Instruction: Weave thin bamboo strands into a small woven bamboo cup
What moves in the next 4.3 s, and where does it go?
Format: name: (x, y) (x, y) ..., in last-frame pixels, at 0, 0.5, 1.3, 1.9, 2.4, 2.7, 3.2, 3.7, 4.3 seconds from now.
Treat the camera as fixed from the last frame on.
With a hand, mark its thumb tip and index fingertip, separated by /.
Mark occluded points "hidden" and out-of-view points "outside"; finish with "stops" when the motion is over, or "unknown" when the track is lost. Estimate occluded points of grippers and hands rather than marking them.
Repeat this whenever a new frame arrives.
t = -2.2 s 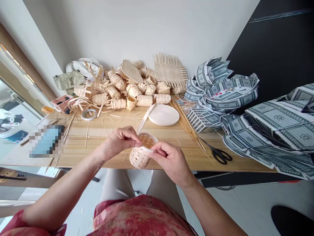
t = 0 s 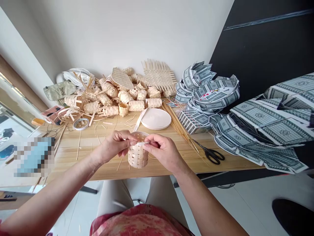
small woven bamboo cup: (138, 151) (137, 138) (134, 141) (135, 143) (136, 144) (141, 149) (149, 159) (147, 162) (142, 153)
thin white thread with needle: hidden (159, 154) (150, 165) (149, 165) (149, 165) (151, 166) (159, 171) (162, 166) (158, 164)
left hand: (139, 143)/(138, 145) (140, 144)/(138, 145) (130, 158)/(129, 163) (130, 158)/(135, 162) (130, 161)/(136, 161) (139, 156)/(144, 162) (145, 159)/(149, 164) (145, 154)/(146, 156) (143, 150)/(146, 155)
right hand: (143, 145)/(146, 147) (155, 142)/(148, 136) (151, 147)/(147, 156) (148, 148)/(146, 156) (150, 148)/(146, 157) (149, 148)/(148, 153) (153, 149)/(154, 156) (151, 149)/(150, 151) (144, 147)/(147, 153)

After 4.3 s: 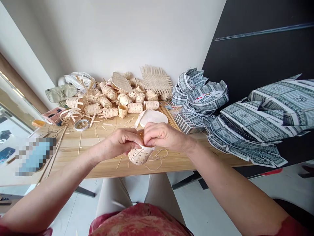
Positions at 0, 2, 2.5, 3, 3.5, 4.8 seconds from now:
small woven bamboo cup: (141, 149) hidden (94, 117) (113, 119) (124, 123) (109, 114)
thin white thread with needle: (155, 159) (152, 138) (147, 147) (134, 159) (125, 171) hidden
right hand: (143, 144)/(146, 149) (231, 160)/(227, 162) (204, 171)/(207, 177) (190, 153)/(188, 152) (126, 138)/(125, 141) unknown

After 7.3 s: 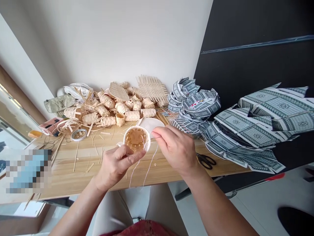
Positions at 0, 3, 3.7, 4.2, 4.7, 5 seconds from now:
small woven bamboo cup: (136, 140) (129, 138) (139, 138) (138, 138) (135, 136) (134, 132)
thin white thread with needle: (150, 164) (123, 176) (146, 175) (147, 175) (147, 178) (149, 180)
left hand: (131, 154)/(143, 151) (115, 134)/(113, 136) (135, 140)/(134, 142) (135, 141)/(134, 143) (136, 142)/(136, 144) (138, 146)/(140, 145)
right hand: (155, 129)/(153, 135) (167, 161)/(159, 161) (149, 144)/(139, 141) (149, 144)/(139, 141) (151, 146)/(139, 143) (153, 150)/(148, 156)

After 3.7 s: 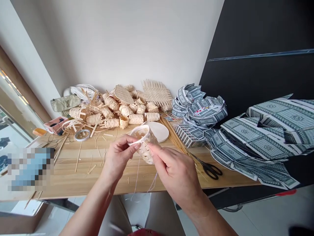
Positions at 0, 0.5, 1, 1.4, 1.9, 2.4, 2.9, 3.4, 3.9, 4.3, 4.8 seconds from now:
small woven bamboo cup: (145, 142) (144, 142) (141, 140) (140, 136) (143, 138) (146, 142) (152, 154) (147, 151) (142, 163) (112, 171) (113, 173)
thin white thread with needle: (153, 182) (153, 182) (153, 184) (155, 186) (151, 182) (147, 172) (146, 180) (146, 174) (170, 138) (153, 156) (135, 178)
left hand: (141, 143)/(139, 146) (141, 145)/(140, 147) (142, 146)/(141, 148) (144, 150)/(146, 149) (145, 152)/(148, 151) (146, 155)/(149, 152) (149, 164)/(149, 166) (151, 163)/(151, 160) (143, 164)/(140, 168) (112, 169)/(104, 172) (111, 172)/(103, 172)
right hand: (156, 149)/(145, 146) (156, 150)/(145, 145) (157, 152)/(145, 147) (160, 155)/(153, 161) (155, 156)/(157, 170) (157, 147)/(157, 156) (156, 143)/(154, 149) (151, 130)/(154, 134) (215, 104)/(213, 107) (191, 120)/(192, 121) (133, 177)/(139, 181)

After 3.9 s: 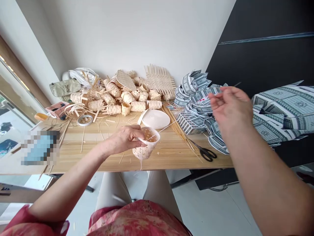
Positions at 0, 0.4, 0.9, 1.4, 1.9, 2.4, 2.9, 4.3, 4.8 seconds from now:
small woven bamboo cup: (146, 143) (117, 150) (119, 151) (127, 157) (130, 155) (127, 149) (130, 133) (135, 125) (138, 129)
thin white thread with needle: (172, 123) (154, 139) (139, 155) (161, 132) (154, 132) (157, 132) (139, 154) (135, 156) (150, 150)
left hand: (146, 144)/(143, 147) (117, 148)/(110, 150) (117, 149)/(110, 149) (125, 154)/(119, 153) (127, 150)/(124, 153) (124, 143)/(128, 147) (129, 133)/(133, 136) (138, 136)/(134, 135) (140, 141)/(137, 140)
right hand: (222, 88)/(220, 90) (195, 105)/(195, 107) (137, 154)/(143, 158) (165, 118)/(171, 125) (157, 118)/(161, 124) (162, 119)/(166, 123) (138, 140)/(136, 139) (136, 152)/(137, 158) (147, 133)/(151, 142)

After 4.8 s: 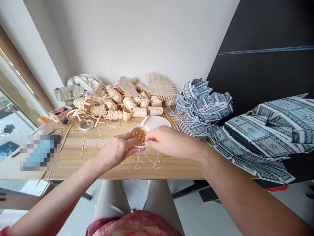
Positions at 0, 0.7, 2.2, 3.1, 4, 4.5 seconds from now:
small woven bamboo cup: (139, 137) (140, 145) hidden (128, 153) (141, 158) (126, 156)
thin white thread with needle: (151, 159) (148, 160) hidden (142, 153) (159, 147) (171, 149)
right hand: (149, 141)/(153, 150) (151, 135)/(151, 143) unknown

